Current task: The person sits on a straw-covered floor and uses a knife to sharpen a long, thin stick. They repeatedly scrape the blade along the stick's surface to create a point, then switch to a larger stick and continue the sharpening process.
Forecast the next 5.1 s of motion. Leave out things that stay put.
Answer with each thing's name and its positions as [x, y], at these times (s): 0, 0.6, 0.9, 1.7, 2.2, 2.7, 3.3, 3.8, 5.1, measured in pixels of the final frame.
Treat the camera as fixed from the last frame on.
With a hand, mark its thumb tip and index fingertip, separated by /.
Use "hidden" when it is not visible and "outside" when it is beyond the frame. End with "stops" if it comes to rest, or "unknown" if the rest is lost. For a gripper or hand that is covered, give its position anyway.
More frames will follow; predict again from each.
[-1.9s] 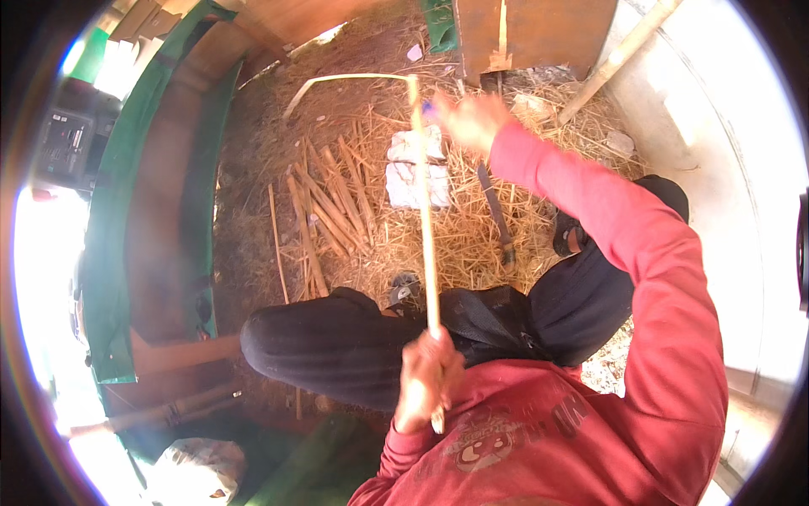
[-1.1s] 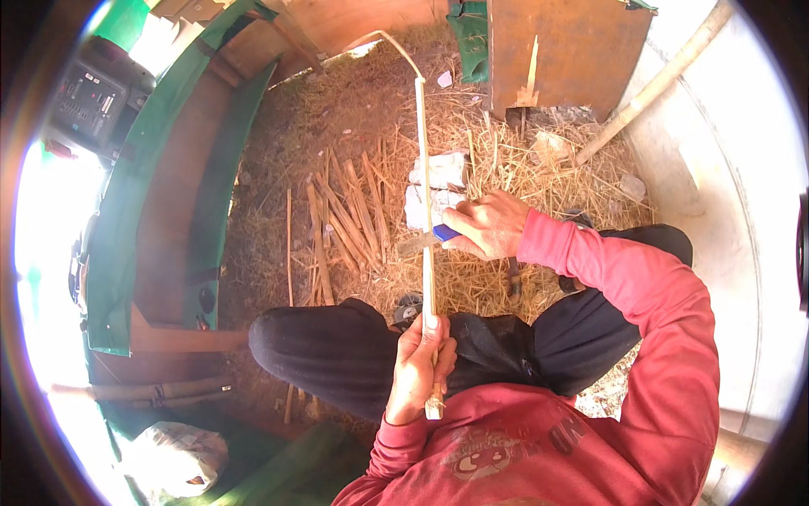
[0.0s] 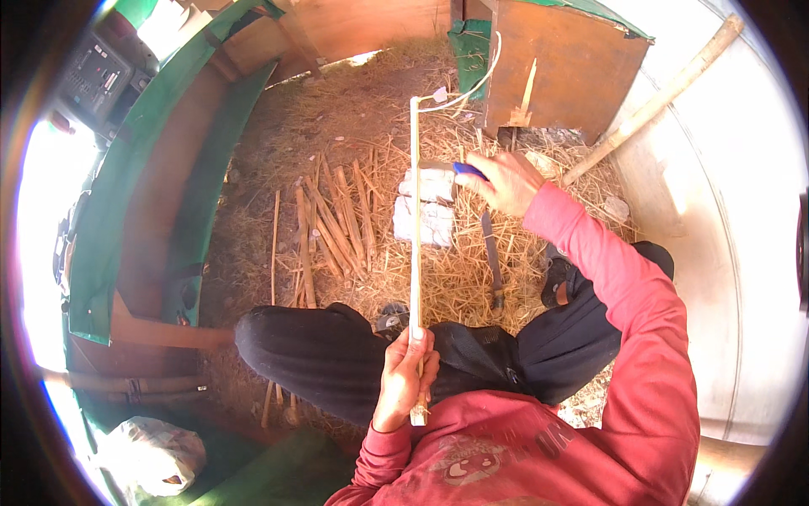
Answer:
long thin wooden stick: [416, 253] [462, 263] [472, 262] [417, 242] [406, 229] [421, 243] [414, 201] [390, 253] [413, 229]
blue-handled knife: [461, 168] [482, 119] [502, 107] [453, 189] [429, 253] [523, 86] [427, 248] [567, 66] [446, 250]
left hand: [417, 328]/[428, 352] [457, 359]/[455, 383] [459, 358]/[458, 381] [409, 307]/[437, 315] [420, 303]/[429, 288] [435, 336]/[442, 315] [416, 301]/[415, 270] [398, 335]/[397, 312] [410, 331]/[408, 299]
right hand: [461, 177]/[478, 174] [478, 124]/[493, 109] [494, 113]/[509, 115] [453, 204]/[464, 189] [437, 263]/[440, 243] [521, 92]/[525, 105] [430, 266]/[445, 244] [554, 67]/[563, 83] [448, 262]/[455, 232]

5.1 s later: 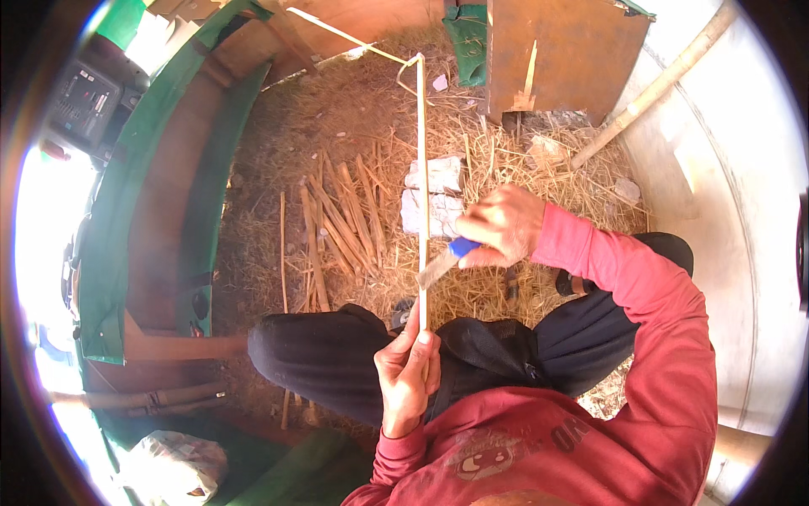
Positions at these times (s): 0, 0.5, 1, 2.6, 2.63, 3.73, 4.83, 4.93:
long thin wooden stick: [423, 228] [453, 226] [406, 224] [626, 225] [622, 225] [496, 159] [420, 140] [424, 143]
blue-handled knife: [459, 248] [487, 102] [538, 117] [476, 178] [478, 176] [469, 173] [446, 185] [445, 186]
left hand: [426, 334]/[422, 301] [445, 358]/[441, 323] [410, 325]/[402, 295] [637, 345]/[616, 294] [636, 339]/[615, 291] [531, 281]/[522, 260] [432, 275]/[436, 245] [436, 277]/[441, 247]
right hand: [461, 261]/[468, 229] [492, 106]/[508, 97] [541, 119]/[545, 117] [480, 194]/[500, 188] [481, 193]/[500, 187] [477, 186]/[489, 182] [449, 199]/[459, 172] [453, 198]/[456, 167]

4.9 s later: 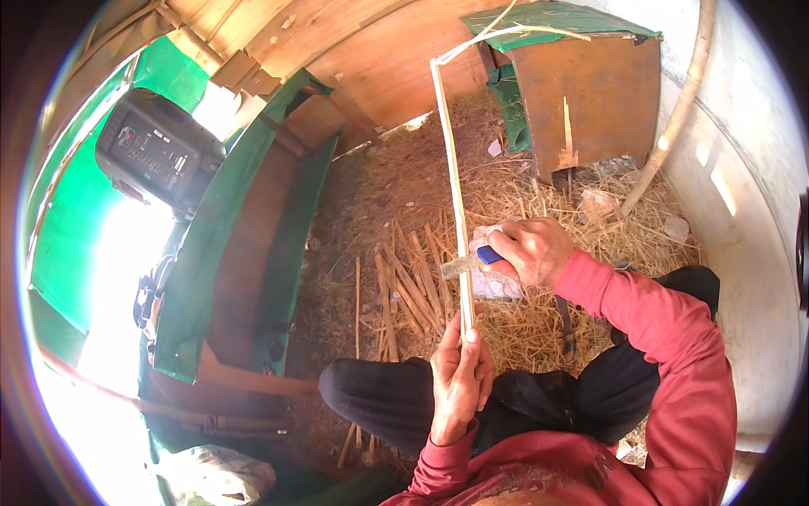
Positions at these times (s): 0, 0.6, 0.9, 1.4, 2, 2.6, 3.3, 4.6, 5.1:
long thin wooden stick: [460, 224] [446, 268] [421, 263] [520, 270] [464, 259] [478, 282] [481, 282] [493, 294] [486, 300]
blue-handled knife: [484, 256] [592, 143] [499, 238] [544, 128] [482, 270] [498, 217] [495, 247] [516, 217] [515, 203]
left hand: [471, 329]/[479, 306] [437, 406]/[469, 382] [421, 371]/[448, 348] [478, 397]/[504, 379] [450, 360]/[484, 346] [459, 379]/[488, 365] [457, 382]/[485, 360] [472, 384]/[489, 362] [465, 391]/[487, 371]
right hand: [492, 265]/[492, 239] [589, 144]/[596, 156] [499, 248]/[511, 240] [534, 153]/[550, 146] [486, 277]/[497, 260] [504, 221]/[516, 212] [499, 250]/[507, 241] [518, 226]/[530, 230] [518, 222]/[531, 214]

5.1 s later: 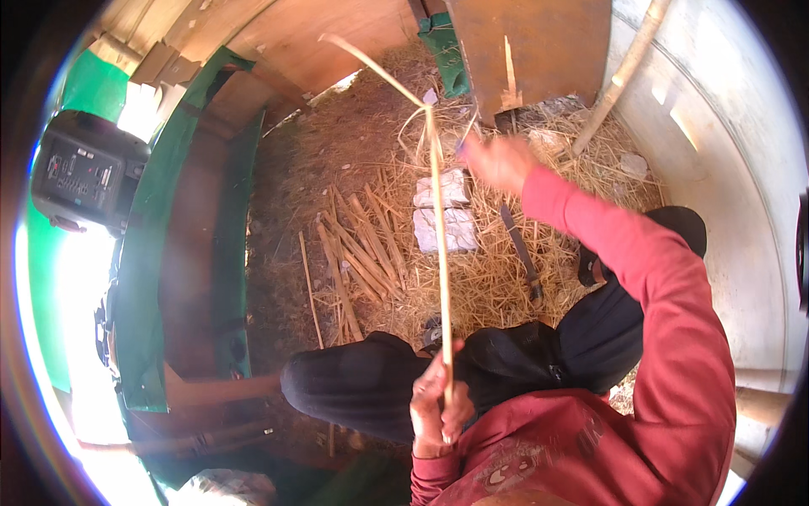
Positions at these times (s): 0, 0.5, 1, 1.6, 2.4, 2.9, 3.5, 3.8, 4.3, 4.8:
long thin wooden stick: [442, 259] [418, 243] [420, 243] [397, 250] [415, 258] [416, 260] [465, 267] [452, 256] [442, 272] [434, 260]
blue-handled knife: [461, 147] [465, 174] [451, 252] [459, 178] [442, 236] [480, 120] [483, 119] [481, 127] [451, 166] [453, 193]
left hand: [438, 367]/[458, 340] [438, 335]/[432, 306] [432, 326]/[438, 297] [406, 340]/[430, 315] [414, 338]/[439, 311] [427, 358]/[443, 328] [447, 358]/[471, 338] [444, 351]/[467, 329] [437, 360]/[461, 340] [437, 355]/[461, 333]
right hand: [466, 166]/[481, 157] [466, 183]/[483, 174] [455, 260]/[460, 239] [459, 194]/[469, 185] [447, 244]/[457, 227] [478, 123]/[494, 128] [468, 143]/[489, 135] [480, 130]/[502, 159] [454, 181]/[470, 171] [456, 192]/[464, 182]

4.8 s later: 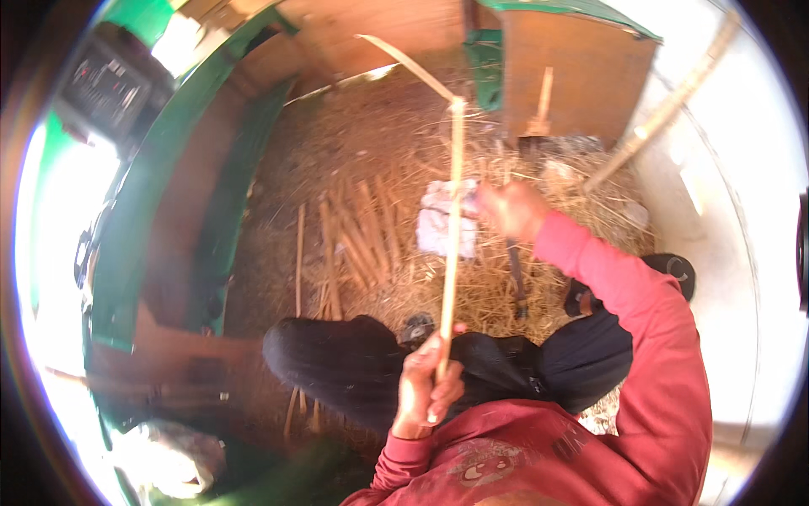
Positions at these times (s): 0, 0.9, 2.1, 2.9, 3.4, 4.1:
long thin wooden stick: [453, 250] [447, 256] [490, 269] [460, 274] [468, 279] [454, 268]
blue-handled knife: [478, 196] [540, 118] [523, 124] [509, 148] [515, 145] [481, 173]
left hand: [436, 341]/[463, 325] [447, 337]/[469, 316] [461, 357]/[478, 335] [434, 352]/[458, 336] [436, 359]/[463, 343] [449, 355]/[463, 329]
right hand: [482, 195]/[489, 189] [535, 134]/[536, 119] [512, 139]/[530, 143] [505, 155]/[515, 180] [507, 159]/[519, 161] [492, 184]/[502, 180]

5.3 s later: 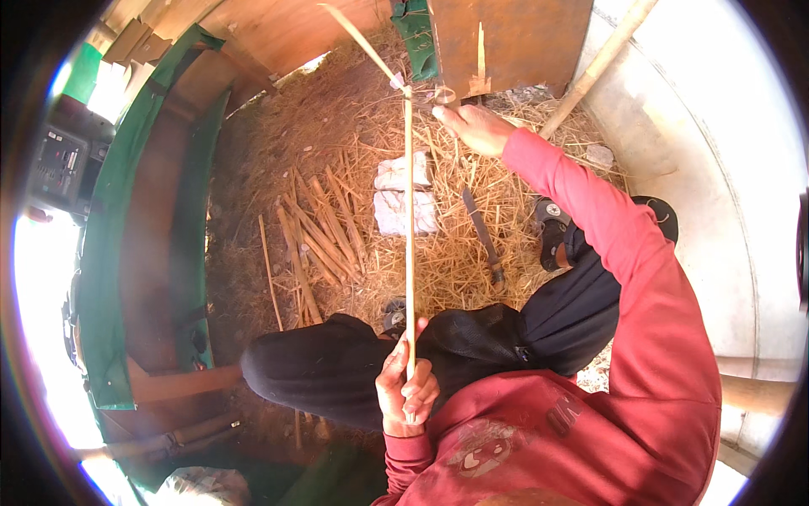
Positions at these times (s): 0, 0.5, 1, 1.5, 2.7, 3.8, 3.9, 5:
long thin wooden stick: [410, 247] [430, 257] [404, 244] [422, 234] [385, 210] [386, 235] [392, 234] [339, 169]
blue-handled knife: [436, 109] [452, 98] [415, 165] [457, 91] [431, 184] [415, 197] [411, 200] [460, 296]
left hand: [399, 346]/[421, 319] [411, 358]/[434, 333] [399, 354]/[423, 333] [424, 338]/[426, 309] [386, 316]/[414, 294] [386, 331]/[416, 316] [389, 331]/[420, 317] [337, 173]/[363, 172]
right hand: [440, 115]/[454, 138] [443, 115]/[460, 111] [423, 168]/[433, 156] [452, 89]/[463, 109] [424, 193]/[434, 189] [416, 192]/[420, 182] [413, 204]/[416, 192] [492, 265]/[506, 262]

